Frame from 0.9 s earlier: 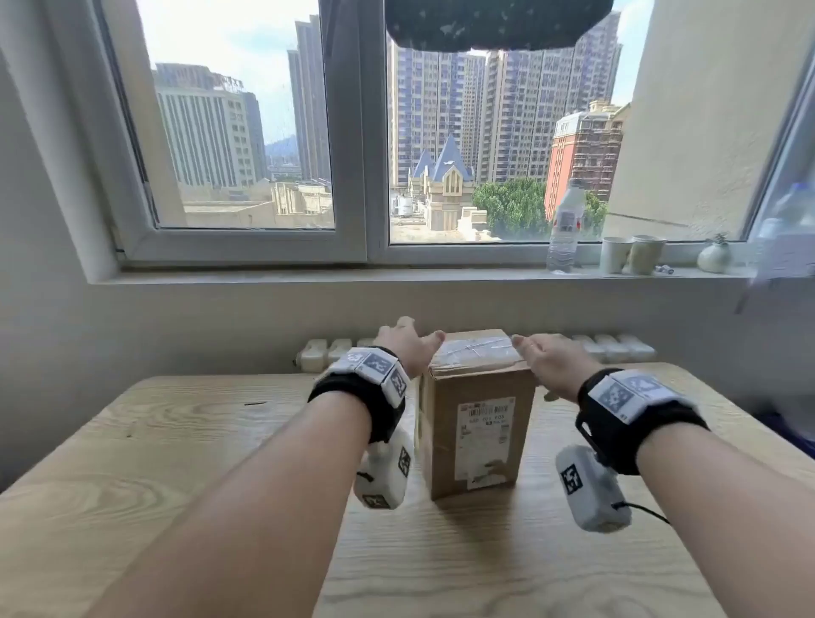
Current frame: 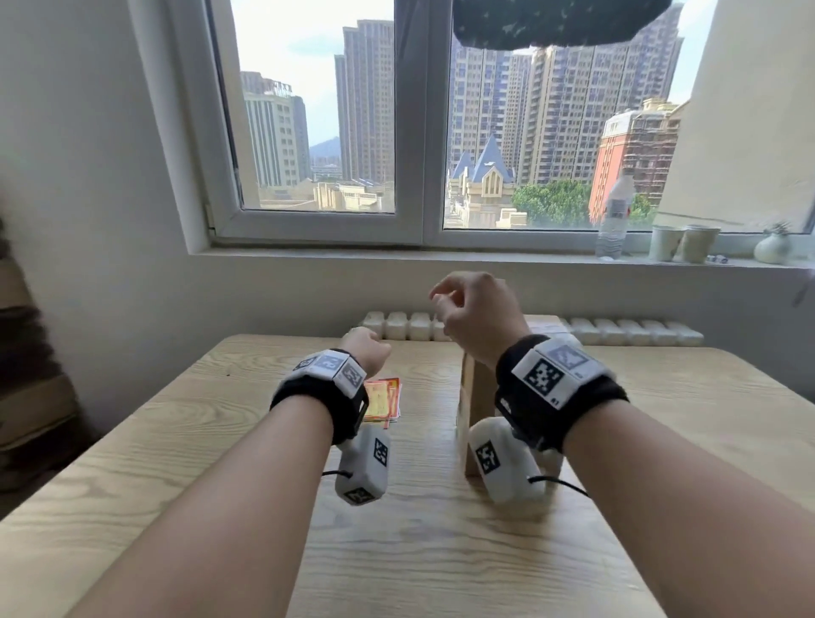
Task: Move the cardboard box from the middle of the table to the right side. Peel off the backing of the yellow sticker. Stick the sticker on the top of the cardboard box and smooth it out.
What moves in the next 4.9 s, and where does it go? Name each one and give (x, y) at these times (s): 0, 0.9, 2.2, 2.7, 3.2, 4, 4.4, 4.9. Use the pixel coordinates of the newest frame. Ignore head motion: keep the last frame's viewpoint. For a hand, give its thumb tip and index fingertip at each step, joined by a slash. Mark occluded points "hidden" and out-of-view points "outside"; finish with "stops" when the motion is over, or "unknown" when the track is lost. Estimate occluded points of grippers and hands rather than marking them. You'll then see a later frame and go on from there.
yellow and red fragile sticker: (379, 399) (362, 400) (392, 395) (393, 394) (404, 420) (472, 306) (530, 305) (524, 322)
left hand: (386, 346)/(377, 342) (335, 406)/(327, 390) (312, 439)/(327, 434) (366, 371)/(364, 402) (385, 371)/(381, 391) (436, 327)/(418, 315) (517, 317)/(509, 310) (513, 332)/(504, 324)
right hand: (439, 294)/(427, 297) (379, 412)/(378, 414) (406, 379)/(405, 387) (401, 373)/(399, 378) (381, 388)/(379, 391) (502, 322)/(497, 315) (565, 326)/(554, 310) (546, 334)/(544, 325)

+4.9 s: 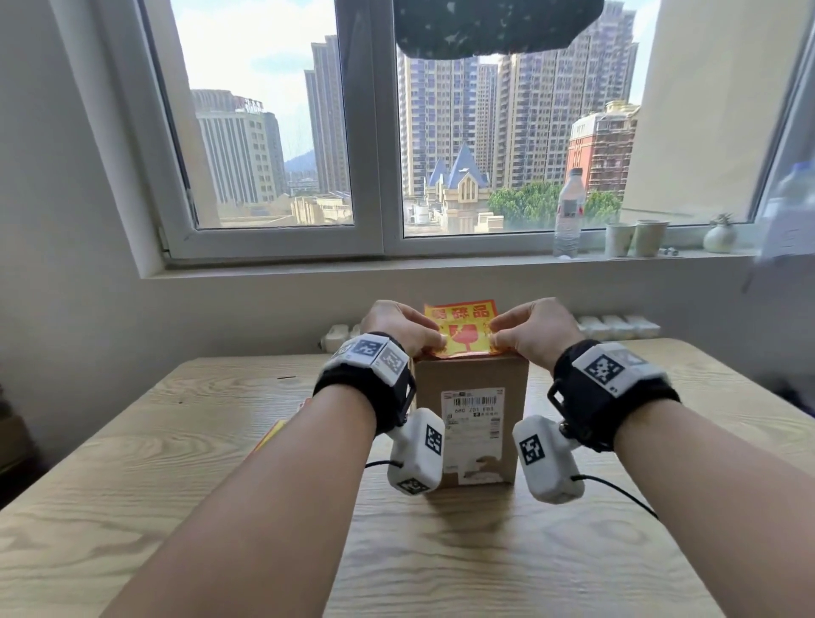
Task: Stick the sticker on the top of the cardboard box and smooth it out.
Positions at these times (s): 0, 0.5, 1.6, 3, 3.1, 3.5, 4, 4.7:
cardboard box: (472, 410) (472, 410) (472, 410) (460, 410) (460, 409) (460, 396) (452, 396) (452, 359)
yellow and red fragile sticker: (462, 329) (462, 329) (456, 338) (457, 342) (457, 340) (459, 331) (448, 333) (450, 307)
left hand: (453, 339)/(443, 332) (454, 338)/(441, 330) (457, 344)/(449, 317) (418, 350)/(425, 366) (419, 350)/(429, 368) (436, 324)/(444, 290) (408, 319)/(393, 334) (417, 306)/(412, 314)
right hand: (486, 339)/(485, 329) (485, 344)/(487, 327) (455, 338)/(460, 317) (500, 339)/(492, 367) (499, 337)/(488, 367) (495, 325)/(481, 348) (495, 331)/(484, 357) (490, 300)/(484, 333)

